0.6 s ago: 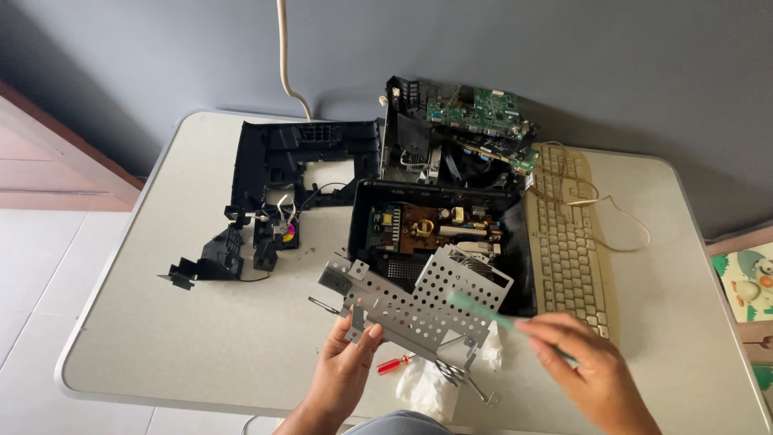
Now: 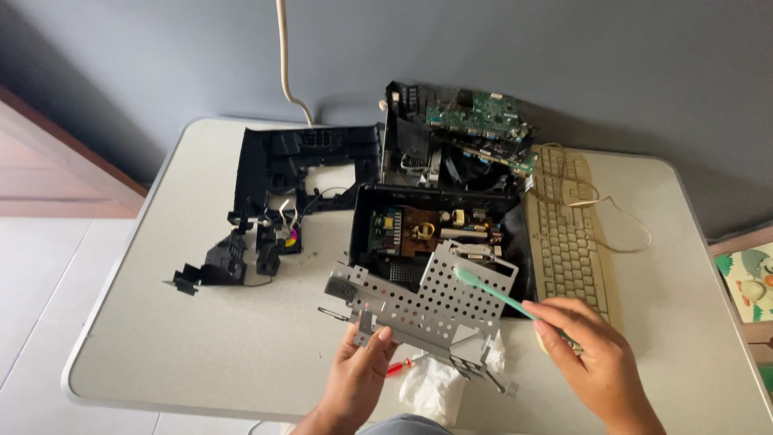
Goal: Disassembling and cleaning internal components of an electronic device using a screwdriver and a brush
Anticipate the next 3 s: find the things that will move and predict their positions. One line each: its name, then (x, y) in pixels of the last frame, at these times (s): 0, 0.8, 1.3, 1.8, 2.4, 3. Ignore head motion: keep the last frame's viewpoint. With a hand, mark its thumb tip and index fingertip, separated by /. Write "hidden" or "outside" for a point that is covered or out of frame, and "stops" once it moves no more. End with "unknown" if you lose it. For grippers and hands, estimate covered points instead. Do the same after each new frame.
perforated metal shield plate: (429, 311) (432, 309) (422, 301) (417, 298) (418, 296) (428, 304)
green toothbrush: (507, 301) (500, 312) (484, 316) (506, 294) (475, 323) (493, 285)
right hand: (539, 332)/(530, 305) (535, 343)/(524, 319) (521, 343)/(510, 322) (533, 322)/(528, 298) (511, 351)/(495, 327) (531, 320)/(515, 292)

